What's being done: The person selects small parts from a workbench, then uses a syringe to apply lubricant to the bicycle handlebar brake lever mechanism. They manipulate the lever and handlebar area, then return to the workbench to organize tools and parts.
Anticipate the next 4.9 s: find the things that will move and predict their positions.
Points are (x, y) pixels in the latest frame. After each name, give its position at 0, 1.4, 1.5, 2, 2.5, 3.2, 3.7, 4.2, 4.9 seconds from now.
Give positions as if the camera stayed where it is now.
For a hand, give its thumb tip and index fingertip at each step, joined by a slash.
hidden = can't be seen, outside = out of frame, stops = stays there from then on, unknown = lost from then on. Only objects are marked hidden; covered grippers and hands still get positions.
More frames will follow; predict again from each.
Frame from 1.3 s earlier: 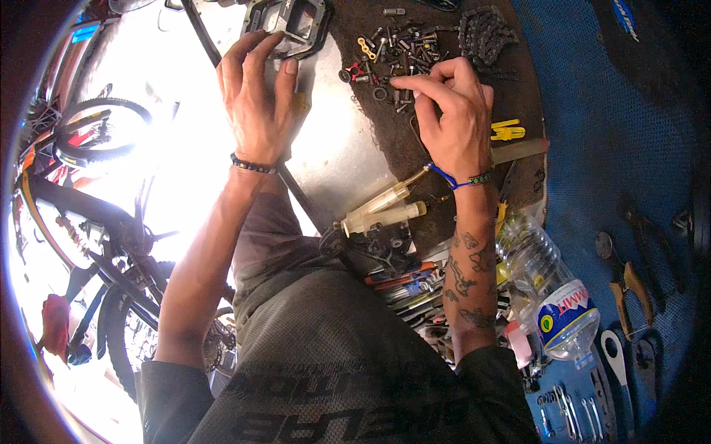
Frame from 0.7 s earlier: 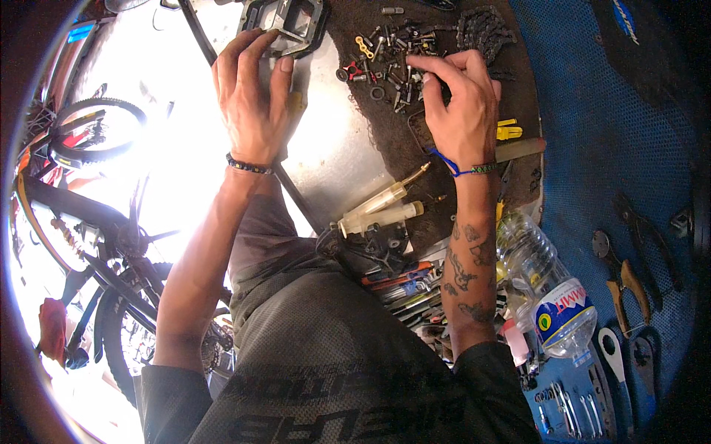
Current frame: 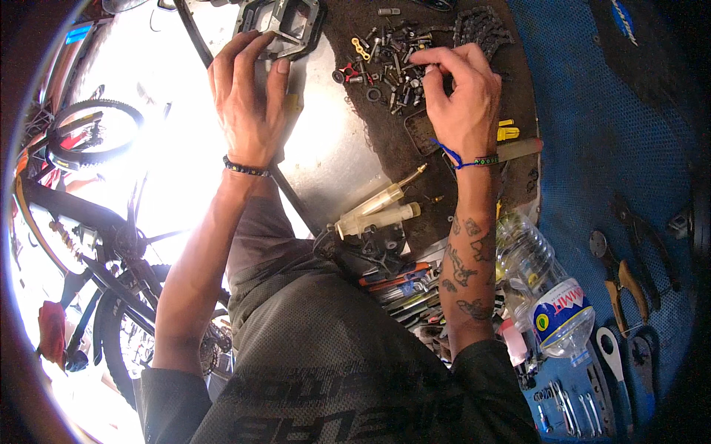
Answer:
right hand: (431, 71)/(417, 53) (409, 86)/(392, 68) (419, 84)/(402, 63) (422, 82)/(411, 51) (424, 79)/(414, 45) (448, 77)/(437, 54) (449, 82)/(439, 59) (455, 83)/(454, 66) (441, 78)/(447, 69)

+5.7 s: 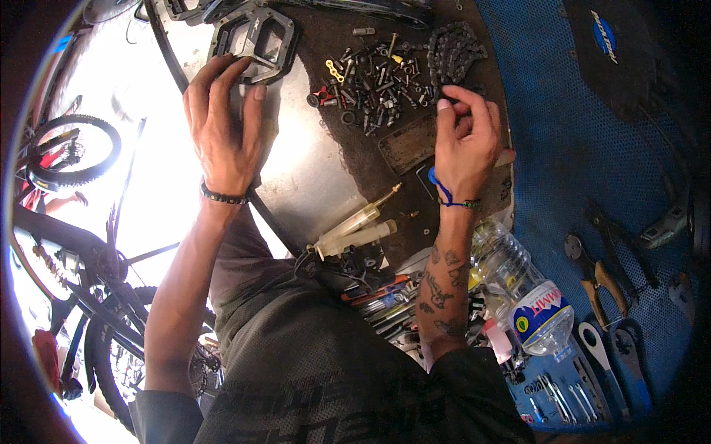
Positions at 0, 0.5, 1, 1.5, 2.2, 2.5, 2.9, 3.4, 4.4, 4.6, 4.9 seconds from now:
small dark screw: hidden (405, 95) (409, 94) (423, 96) (432, 92) hidden hidden hidden hidden hidden hidden
right hand: (441, 104)/(444, 91) (406, 99)/(411, 92) (410, 98)/(413, 92) (426, 102)/(431, 94) (434, 99)/(438, 86) (387, 108)/(405, 91) (407, 105)/(417, 90) (390, 115)/(414, 101) (395, 103)/(405, 92) (404, 99)/(405, 89) (393, 110)/(392, 102)

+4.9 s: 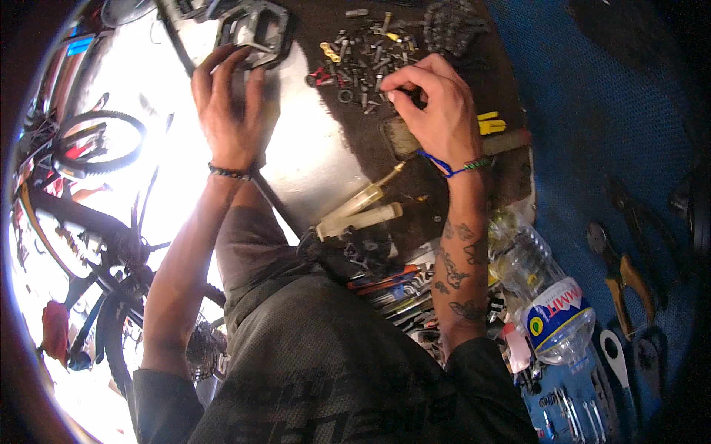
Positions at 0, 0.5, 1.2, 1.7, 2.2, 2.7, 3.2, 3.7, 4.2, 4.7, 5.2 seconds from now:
left hand: (265, 71)/(254, 49) (288, 74)/(267, 51) (285, 76)/(266, 52) (270, 74)/(258, 50) stops
right hand: (403, 91)/(402, 83) (434, 94)/(435, 87) (432, 86)/(436, 80) (423, 73)/(429, 65) (373, 89)/(373, 70) (386, 87)/(388, 82) (376, 100)/(375, 87) (396, 88)/(397, 77) (385, 76)/(375, 59) (374, 63)/(367, 45) (339, 68)/(356, 34)

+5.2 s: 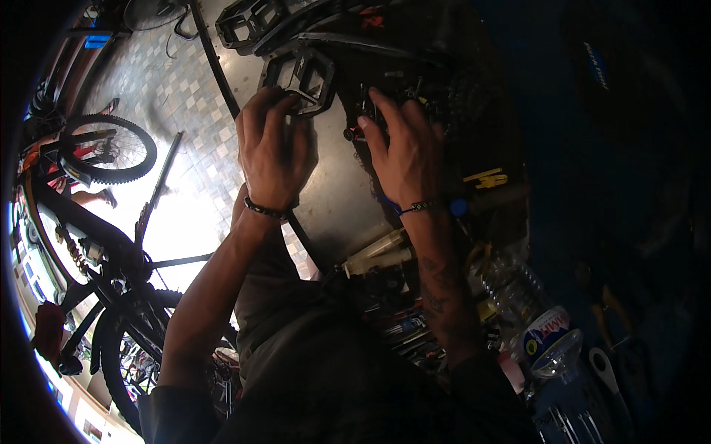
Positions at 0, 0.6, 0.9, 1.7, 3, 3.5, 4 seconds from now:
left hand: (302, 120)/(296, 97) (303, 119)/(298, 97) (302, 120)/(297, 96) (298, 121)/(297, 98) (304, 123)/(300, 96) (304, 119)/(310, 94) (312, 125)/(322, 89)
right hand: (366, 122)/(383, 90) (418, 99)/(419, 83) (415, 116)/(417, 95) (413, 114)/(417, 91) (281, 315)/(290, 308) (306, 305)/(310, 289) (305, 292)/(313, 280)

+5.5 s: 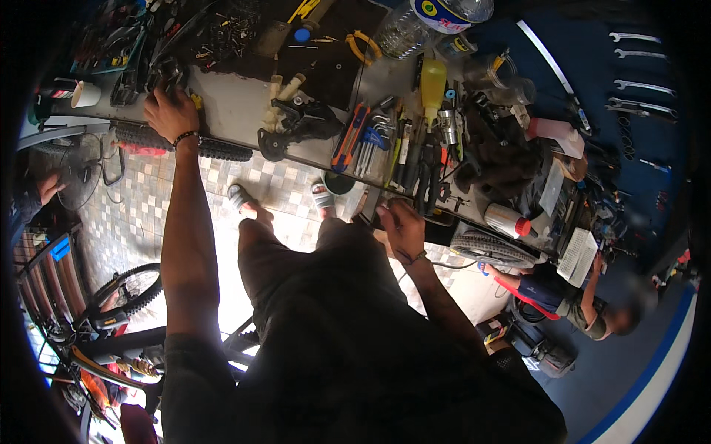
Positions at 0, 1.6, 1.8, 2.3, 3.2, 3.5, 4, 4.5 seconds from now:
small metal bolt: hidden hidden hidden hidden hidden (290, 81) (296, 193) (236, 180)
left hand: (178, 88)/(162, 80) (335, 156)/(333, 142) (337, 137)/(338, 127) (276, 65)/(276, 63) (276, 60)/(274, 53) (302, 78)/(302, 73) (292, 198)/(287, 193) (233, 187)/(234, 183)
right hand: (380, 210)/(386, 213) (412, 163)/(424, 158) (422, 164)/(433, 158) (441, 210)/(450, 205) (444, 210)/(452, 204) (429, 196)/(436, 188) (349, 133)/(348, 121) (328, 83)/(337, 75)

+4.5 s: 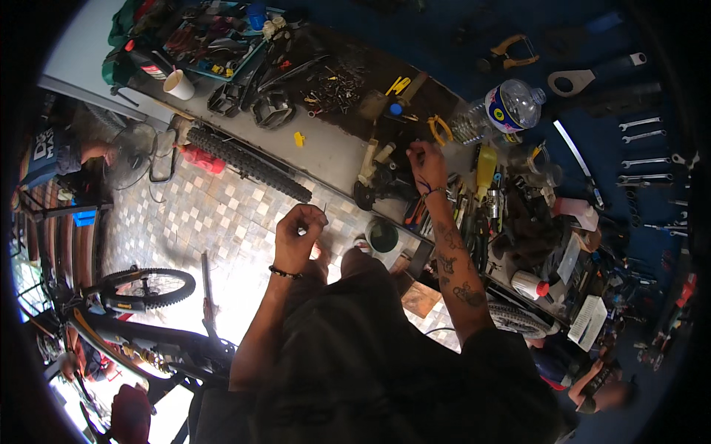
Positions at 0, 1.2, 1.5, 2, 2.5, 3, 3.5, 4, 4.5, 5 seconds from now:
small metal bolt: (323, 214) (340, 196) (350, 182) (364, 162) (352, 164) (358, 173) (355, 174) (258, 180) (131, 197) (110, 217)
small metal washer: hidden (398, 139) (414, 135) (374, 145) (359, 155) (363, 165) hidden hidden hidden hidden
left hand: (319, 219)/(321, 217) (334, 203)/(336, 191) (343, 190)/(346, 183) (353, 184)/(352, 167) (342, 182)/(340, 167) (347, 187)/(347, 170) (345, 199)/(345, 181) (251, 197)/(249, 187) (128, 204)/(134, 199) (105, 223)/(101, 219)
right hand: (404, 152)/(411, 147) (401, 141)/(404, 138) (408, 139)/(411, 134) (376, 149)/(368, 139) (364, 156)/(365, 142) (365, 166)/(368, 148) (367, 175)/(368, 159) (274, 173)/(274, 162) (135, 198)/(136, 190) (113, 208)/(117, 214)

